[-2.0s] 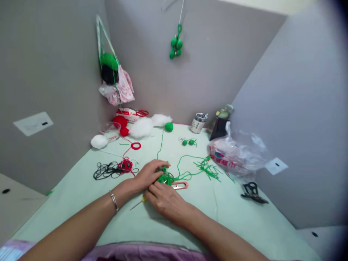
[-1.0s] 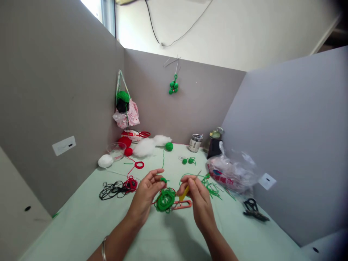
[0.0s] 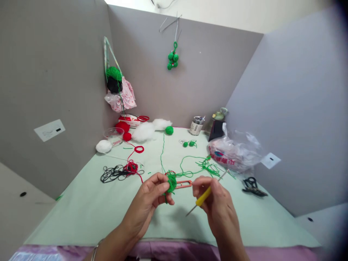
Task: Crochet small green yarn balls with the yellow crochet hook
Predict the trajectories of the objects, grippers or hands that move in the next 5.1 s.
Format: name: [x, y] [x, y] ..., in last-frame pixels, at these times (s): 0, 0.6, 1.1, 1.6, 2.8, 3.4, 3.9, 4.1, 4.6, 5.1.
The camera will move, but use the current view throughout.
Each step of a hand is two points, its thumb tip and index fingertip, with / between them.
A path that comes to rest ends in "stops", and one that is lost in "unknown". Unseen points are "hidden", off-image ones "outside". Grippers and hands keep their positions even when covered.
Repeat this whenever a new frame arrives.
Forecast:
yellow crochet hook: [204, 196] [216, 197] [215, 197] [212, 202] [248, 192] [220, 216] [221, 214] [221, 213] [214, 202] [224, 200]
small green crochet piece: [170, 189] [174, 194] [175, 195] [178, 199] [233, 188] [193, 203] [199, 193] [198, 194] [196, 191] [194, 193]
left hand: [172, 182]/[168, 186] [178, 186]/[176, 192] [180, 188]/[177, 194] [183, 192]/[179, 195] unknown
right hand: [211, 178]/[191, 186] [209, 191]/[203, 192] [208, 192]/[203, 193] [204, 197]/[196, 196] [233, 184]/[235, 183] [196, 200]/[198, 201] [200, 197]/[202, 195] [200, 196]/[201, 194] [198, 190]/[195, 186] [205, 191]/[200, 189]

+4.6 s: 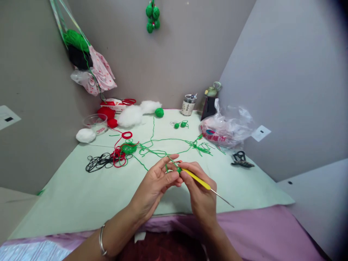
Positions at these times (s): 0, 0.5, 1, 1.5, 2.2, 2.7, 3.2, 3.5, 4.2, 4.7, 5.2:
yellow crochet hook: [198, 180] [207, 177] [203, 183] [208, 175] [213, 173] [216, 191] [218, 185] [217, 196] [218, 179] [214, 185] [211, 172]
small green crochet piece: [179, 171] [178, 174] [178, 174] [178, 175] [178, 178] [177, 177] [177, 179] [177, 177] [178, 179] [176, 175] [181, 176]
left hand: [181, 169]/[179, 156] [179, 167]/[177, 157] [182, 174]/[176, 156] [181, 173]/[177, 158] [181, 174]/[176, 156] [179, 174]/[171, 155] [178, 174]/[173, 155] [179, 174]/[172, 154] [181, 174]/[177, 158] [181, 172]/[183, 164] [183, 174]/[183, 162]
right hand: [182, 170]/[178, 166] [188, 170]/[183, 169] [181, 173]/[179, 171] [189, 171]/[184, 168] [196, 171]/[188, 174] [191, 182]/[184, 181] [195, 179]/[188, 181] [191, 184]/[183, 184] [198, 176]/[190, 178] [190, 176]/[183, 173] [195, 169]/[189, 171]

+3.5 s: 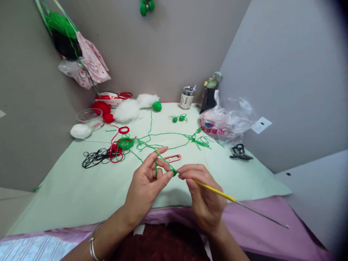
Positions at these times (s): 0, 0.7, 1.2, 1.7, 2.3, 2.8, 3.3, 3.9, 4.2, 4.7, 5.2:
yellow crochet hook: [214, 191] [215, 173] [211, 180] [208, 166] [211, 193] [216, 175] [205, 185] [211, 167] [212, 186] [212, 173] [212, 167]
left hand: [175, 169]/[168, 148] [177, 169]/[174, 152] [177, 167]/[180, 158] [180, 168]/[179, 156] [177, 170]/[175, 157] [177, 169]/[179, 158] [176, 167]/[179, 158] [177, 168]/[178, 158] [175, 169]/[174, 157] [176, 169]/[176, 155] [176, 168]/[177, 157]
right hand: [187, 179]/[180, 179] [195, 170]/[187, 173] [186, 170]/[180, 168] [192, 164]/[186, 165] [188, 178]/[179, 179] [192, 171]/[183, 171] [184, 172]/[177, 169] [194, 165]/[185, 168] [188, 176]/[178, 175] [192, 167]/[183, 170] [193, 164]/[184, 167]

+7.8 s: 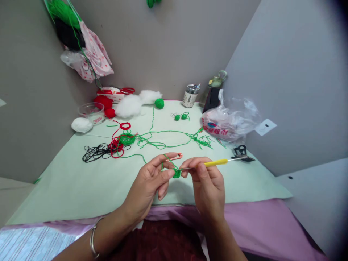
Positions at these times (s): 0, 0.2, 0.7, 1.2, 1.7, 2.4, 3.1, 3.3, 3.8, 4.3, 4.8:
yellow crochet hook: [214, 163] [217, 176] [210, 202] [189, 209] [208, 178] [209, 166] [216, 186] [214, 185] [213, 173] [213, 168] [204, 168]
small green crochet piece: [177, 173] [176, 173] [174, 172] [177, 172] [179, 173] [176, 169] [175, 169] [174, 171] [176, 172] [170, 167] [173, 168]
right hand: [199, 163]/[190, 168] [194, 171]/[185, 173] [184, 182]/[175, 180] [177, 179]/[169, 173] [185, 170]/[178, 168] [190, 164]/[183, 165] [191, 175]/[181, 176] [186, 176]/[177, 176] [192, 166]/[184, 168] [192, 164]/[184, 165] [186, 164]/[179, 164]

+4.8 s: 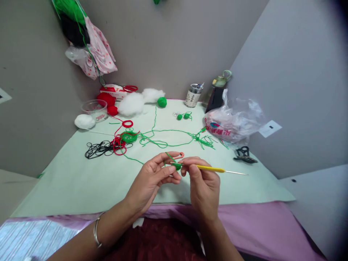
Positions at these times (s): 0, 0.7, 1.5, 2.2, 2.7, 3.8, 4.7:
yellow crochet hook: [209, 168] [219, 173] [220, 171] [211, 170] [218, 167] [218, 173] [213, 164]
right hand: [190, 163]/[183, 163] [196, 168]/[186, 169] [199, 166]/[190, 168] [192, 163]/[184, 163] [199, 165]/[190, 167] [197, 166]/[188, 169] [194, 161]/[186, 162]

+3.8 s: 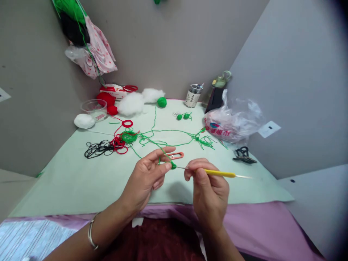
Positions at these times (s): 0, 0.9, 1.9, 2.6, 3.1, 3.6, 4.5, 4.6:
yellow crochet hook: [217, 173] [213, 164] [217, 170] [212, 169] [214, 167] [213, 193] [218, 175] [217, 167]
small green crochet piece: [173, 166] [177, 166] [177, 167] [179, 168] [179, 169] [176, 169] stops
left hand: [176, 162]/[177, 150] [179, 164]/[181, 153] [179, 163]/[181, 153] [181, 166]/[183, 154] [182, 167]/[181, 152] [182, 170]/[180, 153] [179, 164]/[182, 156] [179, 165]/[181, 154]
right hand: [197, 166]/[188, 168] [194, 161]/[186, 162] [196, 164]/[187, 166] [191, 162]/[184, 162] [195, 163]/[187, 164] [189, 177]/[179, 175] [192, 168]/[184, 164] [195, 163]/[187, 164]

